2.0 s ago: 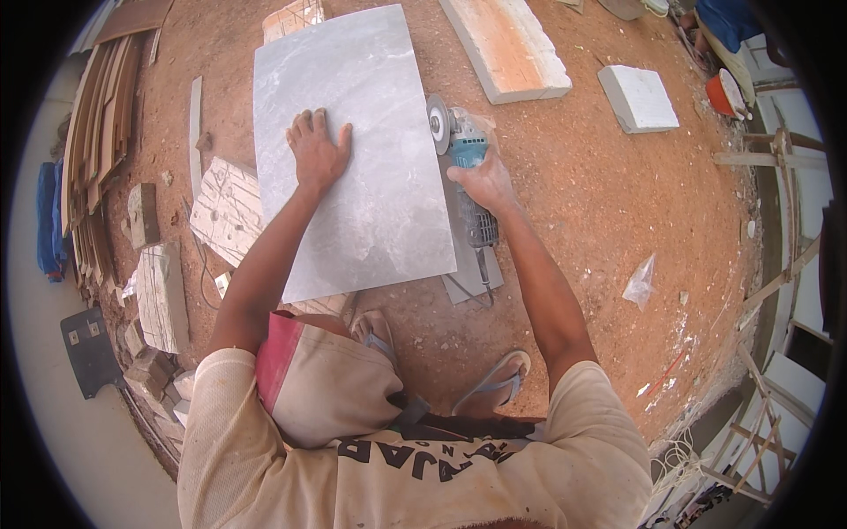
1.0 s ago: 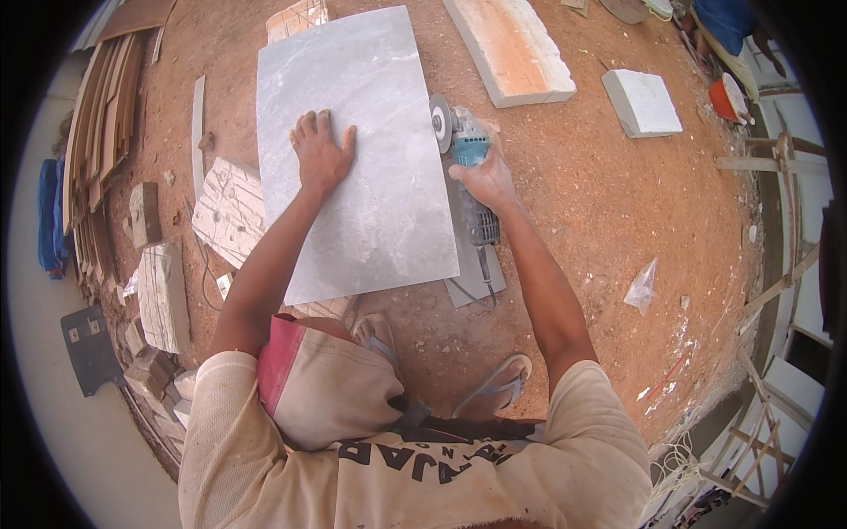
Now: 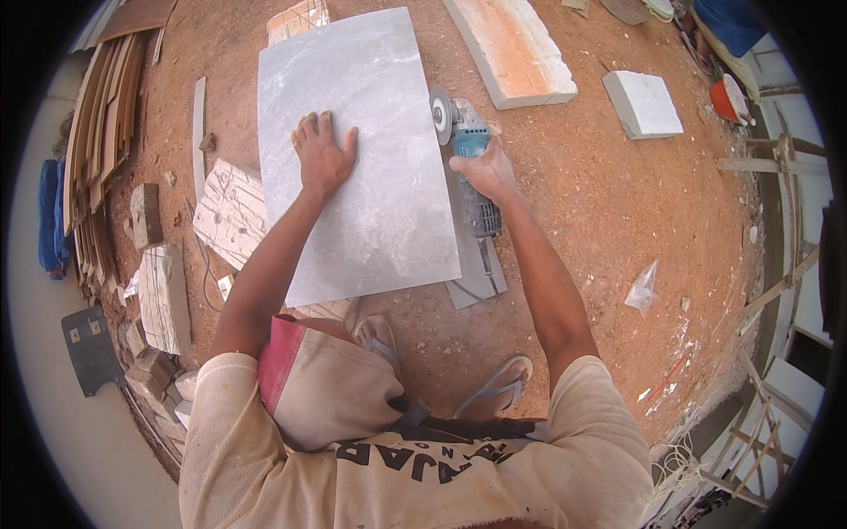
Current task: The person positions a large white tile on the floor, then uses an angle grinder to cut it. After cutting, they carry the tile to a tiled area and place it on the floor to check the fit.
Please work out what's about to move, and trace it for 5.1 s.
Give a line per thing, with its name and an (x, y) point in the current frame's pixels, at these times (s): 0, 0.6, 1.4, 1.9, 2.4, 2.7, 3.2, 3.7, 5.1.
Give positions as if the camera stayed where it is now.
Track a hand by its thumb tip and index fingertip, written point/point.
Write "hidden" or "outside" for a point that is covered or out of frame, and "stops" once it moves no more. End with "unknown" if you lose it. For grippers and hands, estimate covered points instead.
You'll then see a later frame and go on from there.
teal angle grinder: (472, 155) (472, 149) (469, 145) (468, 143) (486, 154) (544, 159) (675, 136) (697, 124) (478, 157)
gray power cord: (474, 295) (474, 295) (474, 295) (474, 295) (474, 295) (484, 302) (485, 300) (409, 214) (400, 223)
right hand: (454, 163)/(488, 144) (453, 158)/(487, 139) (451, 153)/(484, 136) (451, 151)/(481, 135) (469, 162)/(490, 149) (524, 163)/(536, 151) (674, 111)/(657, 106) (687, 102)/(677, 108) (463, 163)/(489, 151)

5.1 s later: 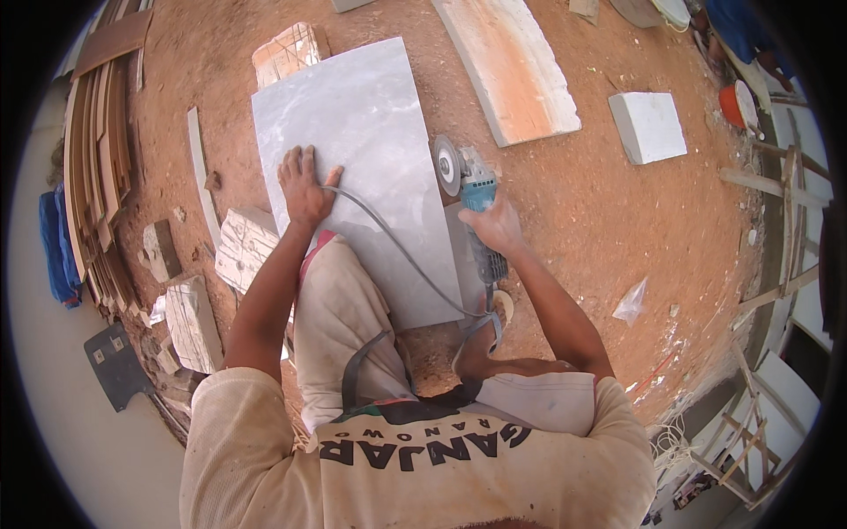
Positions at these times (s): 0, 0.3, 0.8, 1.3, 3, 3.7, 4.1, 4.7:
teal angle grinder: (478, 202) (477, 203) (475, 198) (473, 196) (470, 183) (471, 180) stops
right hand: (464, 213)/(489, 192) (463, 214)/(491, 189) (461, 210)/(491, 183) (459, 207)/(489, 181) (456, 193)/(485, 174) (455, 191)/(487, 168) (453, 188)/(484, 164) (453, 186)/(484, 162)

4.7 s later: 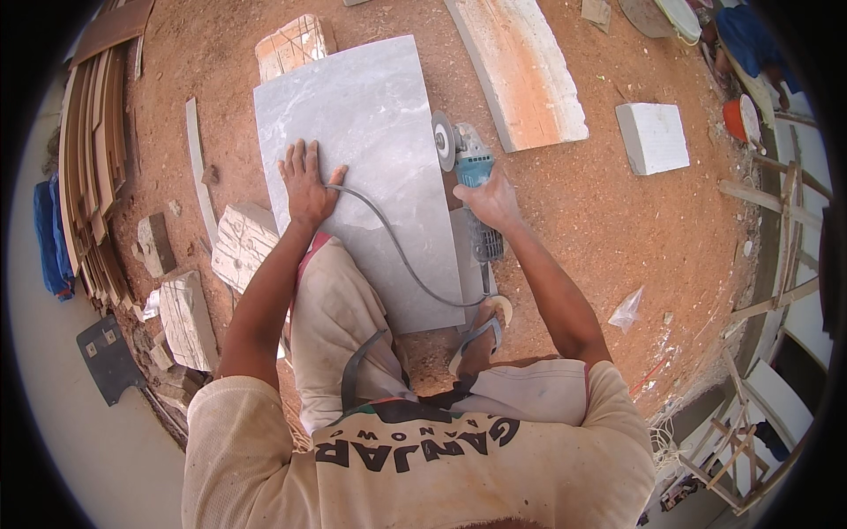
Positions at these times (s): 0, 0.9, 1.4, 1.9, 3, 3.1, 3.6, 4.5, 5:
teal angle grinder: (475, 180) (477, 183) (476, 178) (474, 175) (472, 168) (471, 167) (471, 163) (469, 157) (468, 154)
right hand: (460, 190)/(491, 166) (462, 194)/(492, 168) (459, 188)/(491, 164) (460, 186)/(488, 165) (456, 178)/(487, 158) (456, 177)/(487, 157) (456, 174)/(484, 152) (454, 168)/(487, 142) (454, 166)/(485, 143)

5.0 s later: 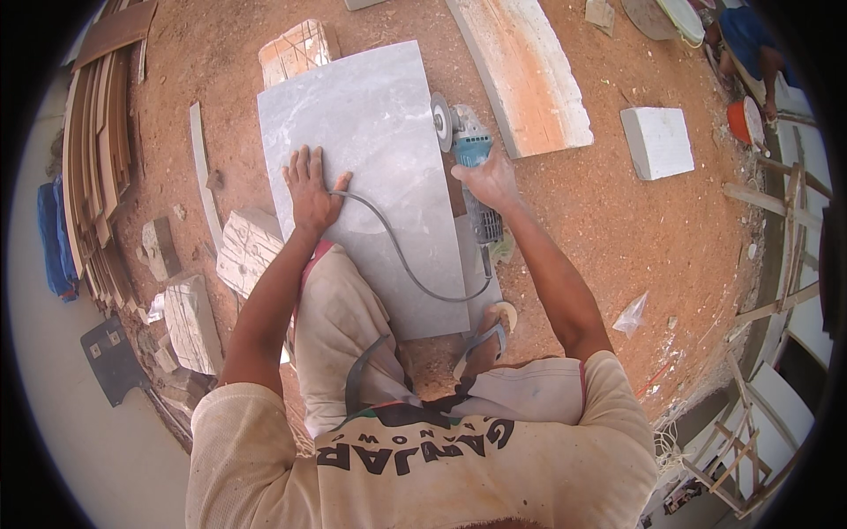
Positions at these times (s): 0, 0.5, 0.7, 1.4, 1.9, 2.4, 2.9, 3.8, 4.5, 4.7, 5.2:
teal angle grinder: (472, 160) (473, 157) (471, 155) (472, 149) (472, 148) (471, 145) (469, 142) (468, 134) (469, 131) stops
right hand: (458, 172)/(490, 148) (457, 167)/(490, 145) (456, 167)/(490, 145) (455, 159)/(492, 134) (455, 159)/(491, 137) (454, 155)/(488, 135) (454, 151)/(488, 132) (452, 145)/(485, 128) (451, 140)/(485, 123) (448, 138)/(486, 122) (446, 136)/(486, 117)

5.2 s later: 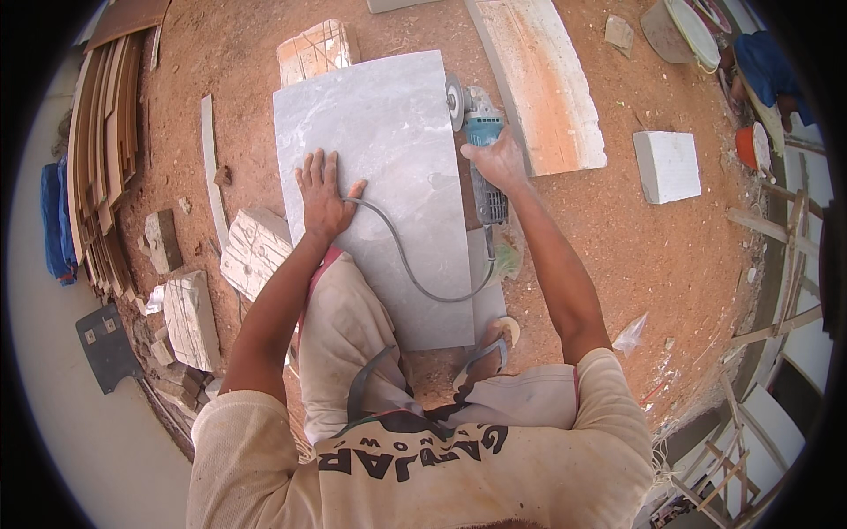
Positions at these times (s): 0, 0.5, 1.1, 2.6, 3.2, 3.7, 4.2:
teal angle grinder: (483, 140) (484, 135) (483, 133) (481, 122) (480, 121) (480, 116) (478, 113)
right hand: (463, 149)/(503, 132) (463, 142)/(505, 123) (463, 141)/(504, 124) (462, 128)/(498, 116) (461, 127)/(497, 115) (461, 122)/(496, 111) (460, 119)/(496, 108)

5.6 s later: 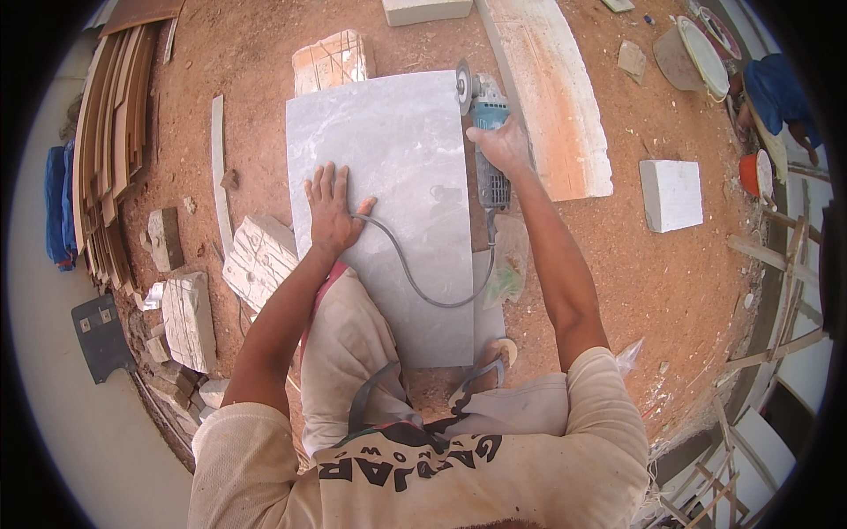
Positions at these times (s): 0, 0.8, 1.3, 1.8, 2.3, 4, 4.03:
teal angle grinder: (490, 128) (487, 127) (513, 149) (535, 185) (483, 206) (583, 153) (581, 152)
gray power cord: hidden (406, 270) (409, 283) (424, 291) (375, 255) (524, 298) (524, 297)
right hand: (470, 134)/(507, 121) (469, 132)/(507, 122) (500, 146)/(510, 139) (531, 173)/(526, 171) (480, 189)/(461, 191) (566, 160)/(577, 156) (566, 164)/(581, 159)

